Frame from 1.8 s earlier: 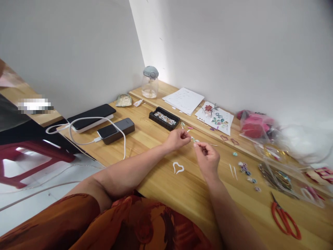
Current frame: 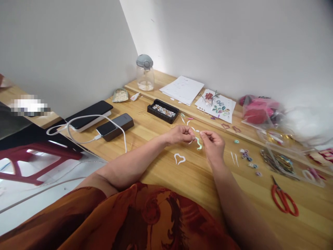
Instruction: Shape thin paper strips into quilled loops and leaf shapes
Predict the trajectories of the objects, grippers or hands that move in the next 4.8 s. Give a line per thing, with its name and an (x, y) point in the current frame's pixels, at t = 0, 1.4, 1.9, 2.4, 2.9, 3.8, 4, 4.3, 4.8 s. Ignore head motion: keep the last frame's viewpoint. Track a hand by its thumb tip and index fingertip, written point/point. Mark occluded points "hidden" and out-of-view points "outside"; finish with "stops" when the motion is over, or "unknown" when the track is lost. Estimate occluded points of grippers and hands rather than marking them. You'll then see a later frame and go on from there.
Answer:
pale green and white curved paper strip: (198, 142) (197, 133) (193, 131) (199, 137) (194, 127) (199, 135) (197, 131) (193, 128) (197, 139)
left hand: (198, 139)/(194, 139) (196, 130)/(191, 131) (192, 130)/(188, 130) (198, 134)/(193, 135) (194, 124)/(188, 125) (197, 131)/(193, 132) (196, 127)/(190, 128) (193, 125)/(188, 125) (197, 136)/(192, 135)
right hand: (201, 133)/(201, 133) (193, 136)/(195, 139) (194, 136)/(194, 137) (198, 134)/(199, 135) (190, 137)/(192, 140) (195, 136)/(197, 137) (193, 137)/(196, 139) (193, 136)/(195, 139) (203, 133)/(203, 133)

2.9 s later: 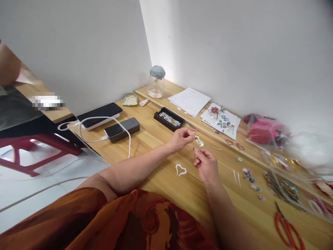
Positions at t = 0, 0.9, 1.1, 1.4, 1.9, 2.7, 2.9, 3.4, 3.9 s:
pale green and white curved paper strip: (199, 140) (203, 149) (202, 145) (198, 141) (201, 153) (202, 154) (202, 153) (203, 153) (204, 145)
left hand: (199, 138)/(193, 137) (202, 145)/(197, 145) (201, 140)/(195, 140) (198, 138)/(193, 137) (201, 150)/(196, 147) (203, 152)/(198, 150) (203, 151)/(197, 148) (204, 151)/(199, 149) (202, 141)/(195, 140)
right hand: (194, 149)/(196, 152) (199, 149)/(201, 151) (197, 150)/(199, 152) (197, 149)/(199, 152) (207, 147)/(207, 147) (207, 147)/(206, 146) (207, 147)/(207, 146) (205, 147)/(206, 147) (195, 151)/(195, 151)

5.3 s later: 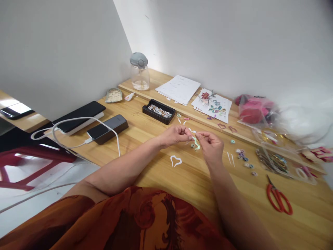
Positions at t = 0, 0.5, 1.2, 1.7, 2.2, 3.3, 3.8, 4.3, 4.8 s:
pale green and white curved paper strip: (196, 142) (191, 129) (194, 142) (195, 143) (196, 137) (196, 146) (192, 131) (192, 142) (195, 140)
left hand: (195, 139)/(190, 138) (189, 125)/(184, 127) (194, 138)/(189, 137) (195, 139)/(189, 139) (195, 134)/(190, 135) (196, 142)/(191, 141) (190, 128)/(185, 128) (190, 138)/(186, 137) (193, 136)/(188, 136)
right hand: (196, 134)/(197, 134) (187, 138)/(189, 141) (200, 134)/(199, 133) (199, 134)/(199, 133) (193, 137)/(195, 138) (197, 134)/(197, 134) (189, 137)/(191, 141) (195, 135)/(196, 136) (193, 136)/(195, 137)

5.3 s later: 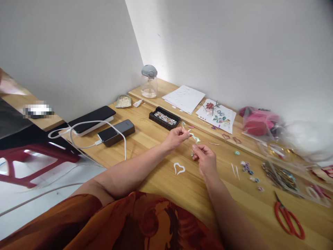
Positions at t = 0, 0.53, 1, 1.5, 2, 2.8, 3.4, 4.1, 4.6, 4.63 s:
pale green and white curved paper strip: (195, 138) (196, 149) (200, 152) (196, 138) (197, 151) (195, 138) (199, 155) (195, 138) (196, 154) (197, 155)
left hand: (193, 134)/(188, 136) (195, 146)/(191, 145) (200, 148)/(195, 147) (194, 134)/(188, 135) (195, 148)/(193, 146) (193, 134)/(188, 135) (198, 152)/(196, 150) (193, 135)/(189, 135) (194, 151)/(194, 150) (196, 152)/(195, 150)
right hand: (193, 145)/(194, 148) (201, 144)/(201, 144) (200, 143)/(201, 144) (193, 146)/(195, 148) (202, 145)/(201, 144) (193, 146)/(196, 149) (200, 144)/(200, 145) (193, 146)/(195, 149) (200, 144)/(200, 146) (200, 144)/(201, 145)

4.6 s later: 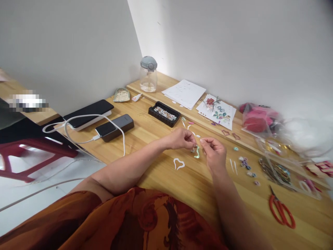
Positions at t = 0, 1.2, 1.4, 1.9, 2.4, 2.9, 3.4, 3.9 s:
pale green and white curved paper strip: (197, 151) (197, 151) (206, 143) (221, 110) (208, 109) (217, 125) (216, 107) (212, 113)
left hand: (196, 148)/(195, 146) (195, 146)/(195, 146) (204, 137)/(202, 137) (216, 106)/(211, 107) (203, 107)/(205, 106) (214, 119)/(213, 118) (214, 102)/(208, 104) (208, 109)/(205, 109)
right hand: (201, 140)/(201, 141) (201, 139)/(202, 140) (207, 134)/(208, 135) (214, 115)/(216, 120) (205, 115)/(204, 118) (219, 114)/(218, 116) (213, 115)/(212, 119) (216, 114)/(215, 116)

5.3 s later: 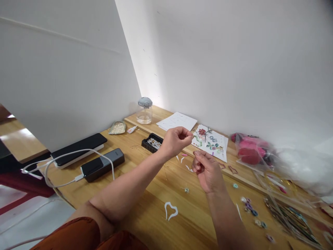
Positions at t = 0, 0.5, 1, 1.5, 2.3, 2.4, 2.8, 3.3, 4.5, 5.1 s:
pale green and white curved paper strip: (198, 140) (202, 164) (204, 158) (197, 148) (205, 154) (206, 154) (205, 152) (205, 151) (207, 152) (209, 160)
left hand: (194, 138)/(191, 138) (198, 157)/(197, 156) (202, 151)/(198, 152) (193, 144)/(194, 145) (205, 157)/(205, 155) (206, 157)/(205, 154) (206, 147)/(205, 154) (203, 144)/(203, 149) (208, 153)/(203, 154) (207, 152)/(203, 153)
right hand: (195, 152)/(196, 156) (207, 151)/(207, 152) (202, 151)/(203, 152) (195, 153)/(196, 156) (209, 150)/(210, 151) (210, 150)/(211, 151) (210, 149)/(211, 151) (210, 149)/(211, 151) (210, 149)/(210, 151) (207, 150)/(208, 152)

